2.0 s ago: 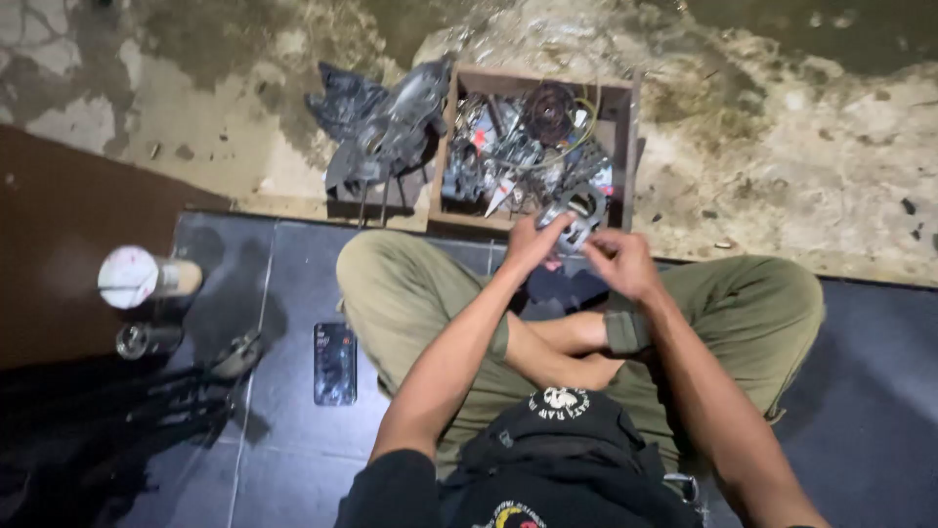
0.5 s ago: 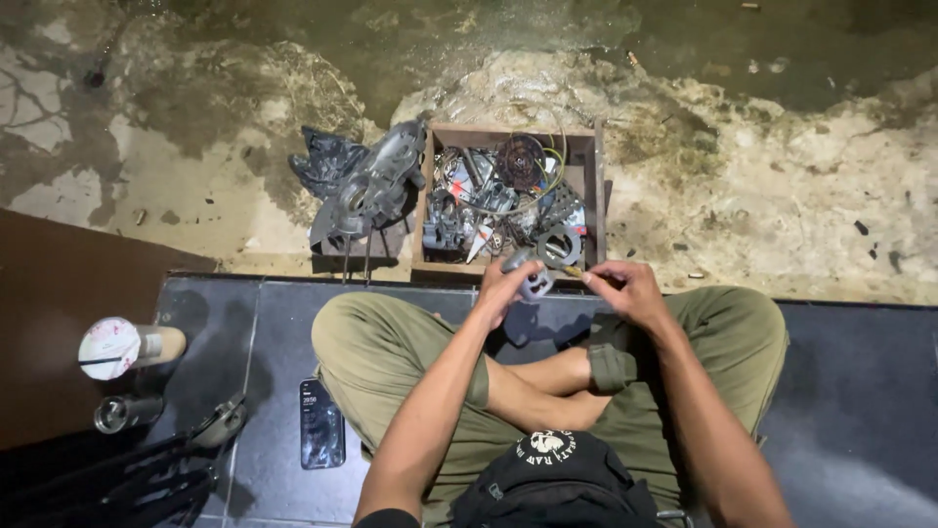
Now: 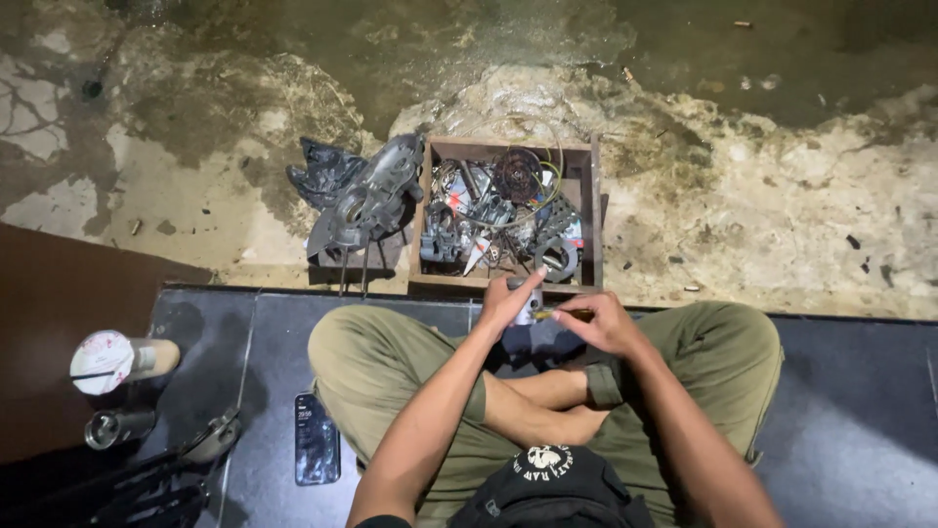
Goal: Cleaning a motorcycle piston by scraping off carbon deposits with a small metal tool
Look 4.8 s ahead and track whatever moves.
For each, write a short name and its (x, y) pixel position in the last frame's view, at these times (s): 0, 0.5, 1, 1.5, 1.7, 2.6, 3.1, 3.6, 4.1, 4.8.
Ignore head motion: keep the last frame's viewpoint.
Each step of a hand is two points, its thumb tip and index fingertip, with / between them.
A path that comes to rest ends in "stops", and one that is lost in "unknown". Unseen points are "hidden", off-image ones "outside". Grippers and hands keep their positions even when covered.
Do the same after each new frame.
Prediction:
small yellow-handled scraper: (563, 314) (564, 305) (569, 299) (570, 293) (569, 298) (569, 294) (567, 293) (573, 292) (567, 298) (564, 291)
left hand: (548, 271)/(532, 287) (548, 271)/(525, 289) (545, 277)/(537, 290) (545, 275)/(534, 287) (539, 271)/(530, 282) (549, 282)/(535, 285) (554, 286)/(535, 285) (563, 311)/(540, 283) (552, 306)/(530, 271) (535, 324)/(539, 283)
right hand: (556, 315)/(553, 313) (556, 303)/(555, 301) (559, 298)/(558, 297) (562, 292)/(560, 296) (559, 296)/(557, 301) (563, 293)/(561, 300) (561, 290)/(558, 300) (567, 284)/(567, 296) (562, 294)/(565, 308) (561, 293)/(565, 306)

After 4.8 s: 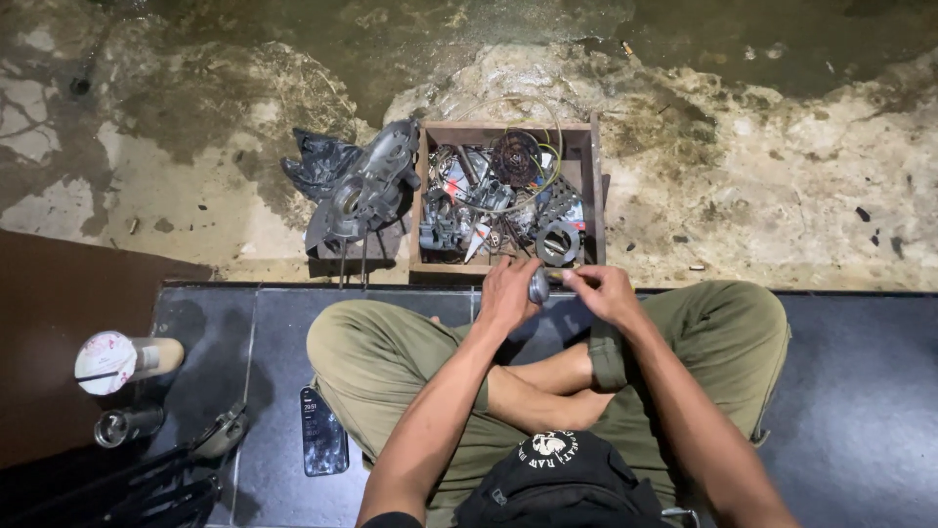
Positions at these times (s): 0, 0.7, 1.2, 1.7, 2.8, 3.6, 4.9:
left hand: (537, 310)/(540, 268) (536, 308)/(538, 267) (559, 288)/(533, 261) (559, 287)/(535, 263) (558, 285)/(537, 256) (551, 277)/(532, 258) (557, 288)/(531, 268)

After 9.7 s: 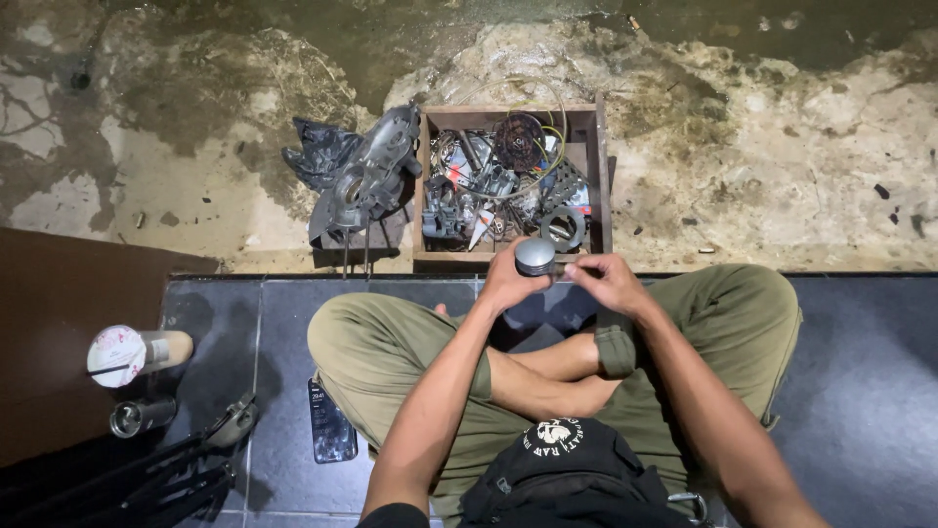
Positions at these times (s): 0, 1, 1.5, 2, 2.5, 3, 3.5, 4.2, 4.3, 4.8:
silver motorcycle piston: (533, 257) (540, 270) (543, 278) (541, 274) (540, 275) (544, 274) stops
left hand: (555, 280)/(539, 242) (551, 298)/(543, 253) (545, 303)/(543, 260) (549, 300)/(540, 261) (552, 302)/(535, 256) (555, 299)/(541, 260) (555, 298)/(536, 266) stops
right hand: (564, 267)/(566, 279) (578, 264)/(580, 267) (570, 269)/(574, 272) (566, 273)/(570, 277) (566, 280)/(567, 283) (565, 274)/(566, 278) (565, 273)/(568, 279) (568, 274)/(569, 277) (566, 277)/(566, 282) (560, 282)/(564, 289)

